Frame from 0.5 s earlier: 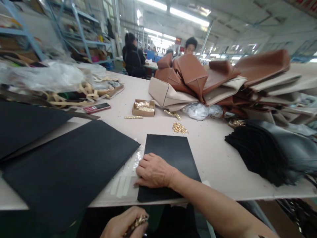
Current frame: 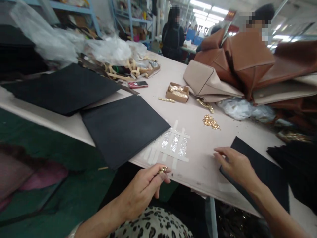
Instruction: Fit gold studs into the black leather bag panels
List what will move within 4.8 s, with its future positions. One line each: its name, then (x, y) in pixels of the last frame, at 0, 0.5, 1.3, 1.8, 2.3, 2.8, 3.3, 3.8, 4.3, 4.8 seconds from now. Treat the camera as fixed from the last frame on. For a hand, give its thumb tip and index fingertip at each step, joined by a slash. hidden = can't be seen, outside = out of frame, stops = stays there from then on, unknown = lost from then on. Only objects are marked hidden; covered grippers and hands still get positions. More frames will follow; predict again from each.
black leather panel: (124, 129) (124, 129) (124, 129) (132, 153) (129, 151) (129, 149) (121, 138) (180, 146) (178, 148) (176, 145)
handful of gold studs: (163, 171) (131, 169) (77, 166) (101, 183) (99, 174) (101, 174) (143, 175) (177, 175) (174, 176) (178, 177)
left hand: (166, 172)/(171, 175) (147, 179)/(153, 192) (89, 156)/(97, 155) (117, 172)/(118, 175) (119, 164)/(121, 167) (117, 160)/(122, 171) unknown
right hand: (215, 155)/(213, 153) (151, 178)/(143, 180) (121, 127)/(120, 129) (139, 151)/(137, 153) (133, 152)/(133, 154) (132, 153)/(133, 155) (137, 143)/(145, 140) (192, 142)/(190, 138) (207, 124)/(205, 125) (207, 123)/(206, 123)

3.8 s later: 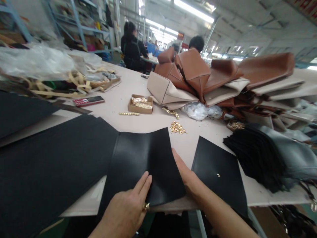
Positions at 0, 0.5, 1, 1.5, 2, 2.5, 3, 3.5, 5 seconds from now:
black leather panel: (144, 169) (144, 173) (146, 169) (149, 166) (149, 166) (148, 169) (144, 166) (211, 164) (211, 164)
handful of gold studs: (146, 206) (144, 208) (147, 207) (150, 207) (150, 207) (147, 208) (144, 204) (137, 205) (89, 224)
gold stud: hidden hidden hidden (157, 177) (158, 177) (153, 176) (147, 175) (219, 178) (219, 178)
left hand: (136, 202)/(151, 178) (141, 204)/(148, 187) (146, 205)/(149, 186) (151, 210)/(149, 188) (151, 209)/(149, 188) (143, 204)/(149, 192) (145, 202)/(148, 197) (140, 207)/(148, 206) (84, 226)/(103, 230)
right hand: (158, 160)/(156, 154) (174, 133)/(173, 134) (173, 132)/(173, 132) (148, 177)/(146, 181) (147, 176)/(147, 181) (147, 177)/(149, 173) (167, 156)/(166, 148) unknown

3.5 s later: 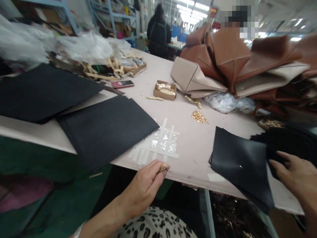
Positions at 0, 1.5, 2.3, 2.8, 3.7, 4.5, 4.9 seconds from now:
handful of gold studs: (163, 168) (130, 170) (106, 168) (75, 185) (85, 168) (85, 187) (91, 189)
gold stud: hidden hidden hidden (82, 168) (83, 165) (95, 167) hidden
left hand: (166, 170)/(171, 172) (128, 170)/(139, 177) (104, 167)/(116, 175) (83, 168)/(94, 177) (84, 169)/(96, 174) (94, 168)/(104, 177) (101, 175)/(109, 177)

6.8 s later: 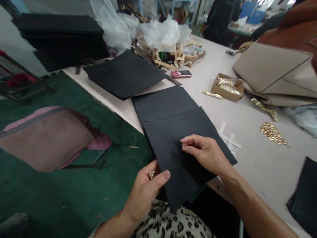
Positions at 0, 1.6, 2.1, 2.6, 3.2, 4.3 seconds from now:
black leather panel: (186, 152) hidden (217, 155) (217, 154) (217, 153) (219, 152)

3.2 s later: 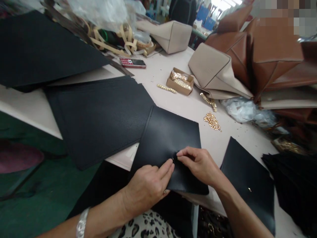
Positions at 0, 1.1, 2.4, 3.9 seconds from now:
black leather panel: (168, 149) (174, 149) (249, 184) (249, 184)
handful of gold studs: hidden hidden (169, 188) (37, 180)
left hand: (166, 186)/(173, 167) (168, 187)/(173, 169) (174, 191)/(179, 194) (55, 166)/(68, 165)
right hand: (180, 156)/(177, 157) (174, 158)/(176, 159) (279, 189)/(279, 181) (106, 129)/(105, 131)

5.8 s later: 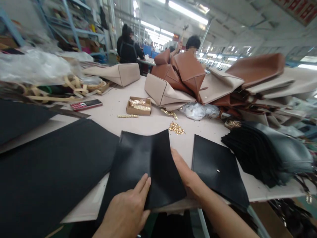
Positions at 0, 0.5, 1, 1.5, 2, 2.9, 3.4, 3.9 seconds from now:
black leather panel: (144, 169) (146, 174) (149, 171) (147, 171) (149, 169) (149, 167) (144, 169) (214, 167)
gold stud: hidden hidden (151, 179) (154, 178) (156, 179) (151, 177) (148, 177) (218, 172)
left hand: (136, 208)/(150, 179) (135, 211)/(150, 183) (141, 212)/(150, 185) (151, 212)/(150, 187) (152, 212)/(150, 188) (145, 208)/(150, 190) (144, 202)/(145, 201) (143, 209)/(151, 201)
right hand: (165, 159)/(161, 157) (179, 135)/(178, 135) (178, 134)/(178, 134) (157, 169)/(156, 172) (150, 178)/(148, 182) (148, 178)/(149, 176) (170, 157)/(167, 151) unknown

